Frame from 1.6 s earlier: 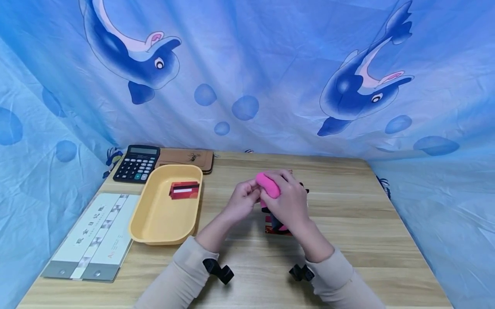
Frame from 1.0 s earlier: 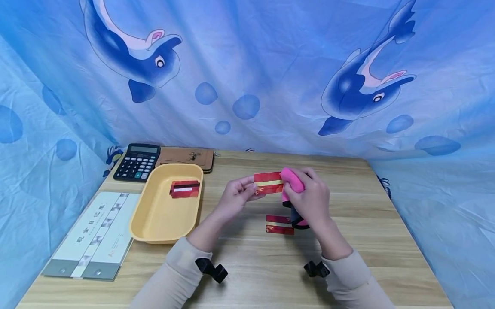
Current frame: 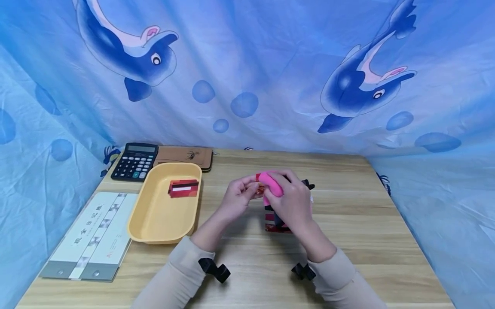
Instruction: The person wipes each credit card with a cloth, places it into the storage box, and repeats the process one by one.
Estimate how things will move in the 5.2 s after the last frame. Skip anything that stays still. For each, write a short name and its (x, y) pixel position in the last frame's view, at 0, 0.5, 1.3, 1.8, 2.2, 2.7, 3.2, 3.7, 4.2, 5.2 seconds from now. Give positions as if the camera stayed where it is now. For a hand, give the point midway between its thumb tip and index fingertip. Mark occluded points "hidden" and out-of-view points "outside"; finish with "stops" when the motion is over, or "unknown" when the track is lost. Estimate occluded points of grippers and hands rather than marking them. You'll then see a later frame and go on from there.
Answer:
pink and grey cloth: (272, 189) (294, 186) (302, 186) (294, 188) (286, 189) (266, 190) (284, 184) (265, 195) (276, 182) (301, 187)
red credit card: (261, 185) (261, 180) (258, 175) (258, 179) (268, 183) (276, 177) (266, 180) (273, 176) (263, 184) (243, 175)
left hand: (258, 182) (247, 179) (244, 179) (245, 183) (254, 190) (257, 193) (254, 185) (258, 189) (256, 189) (227, 179)
right hand: (264, 181) (286, 176) (294, 177) (286, 180) (278, 181) (255, 183) (274, 175) (257, 188) (266, 174) (292, 177)

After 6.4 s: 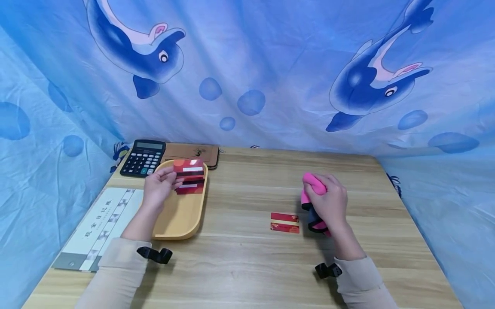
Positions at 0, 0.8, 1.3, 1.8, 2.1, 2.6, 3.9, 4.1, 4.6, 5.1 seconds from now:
red credit card: (188, 168) (190, 184) stops
red credit card: (285, 223) (285, 223) (285, 223) (285, 223) (285, 223) (285, 223) (270, 213) (264, 204) (266, 183) (275, 179)
left hand: (168, 170) (171, 179) (199, 171) (238, 183) (253, 196) (270, 213) (262, 209) (256, 203) (252, 185) (259, 178)

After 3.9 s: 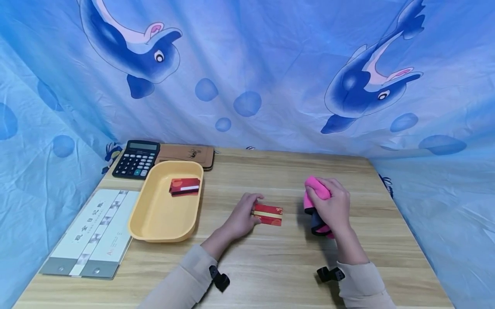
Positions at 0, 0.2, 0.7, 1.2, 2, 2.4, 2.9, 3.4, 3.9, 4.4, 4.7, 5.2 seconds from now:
pink and grey cloth: (316, 193) (315, 194) (317, 189) (306, 187) (281, 191) (294, 189) (274, 195) (295, 193) (303, 193) (304, 192) (304, 191) (297, 193)
red credit card: (268, 215) (262, 205) (263, 185) (272, 179) (270, 190) (273, 182) (282, 180) (270, 185) (261, 182) stops
left hand: (258, 211) (252, 204) (248, 186) (255, 179) (267, 184) (259, 182) (264, 186) (253, 183) (244, 178) (248, 183) stops
right hand: (308, 184) (308, 184) (309, 178) (298, 176) (273, 183) (286, 178) (265, 186) (288, 183) (296, 184) (297, 181) (297, 181) (290, 183)

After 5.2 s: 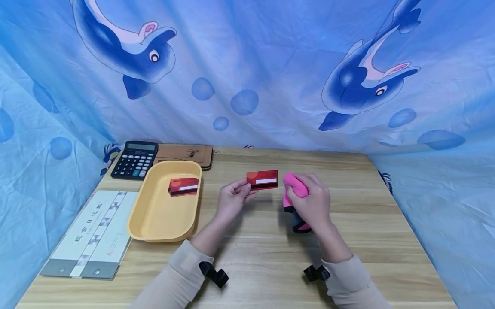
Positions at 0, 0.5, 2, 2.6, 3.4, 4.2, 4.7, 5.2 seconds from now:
pink and grey cloth: (295, 191) (282, 188) (269, 190) (288, 189) (298, 190) stops
red credit card: (262, 179) (269, 185) (272, 174) (251, 179) (199, 165) (182, 174) (184, 179) (185, 184)
left hand: (246, 183) (260, 189) (255, 187) (233, 182) (180, 168) (161, 179) (163, 182) (167, 180)
right hand: (287, 181) (273, 179) (260, 180) (279, 180) (291, 181) stops

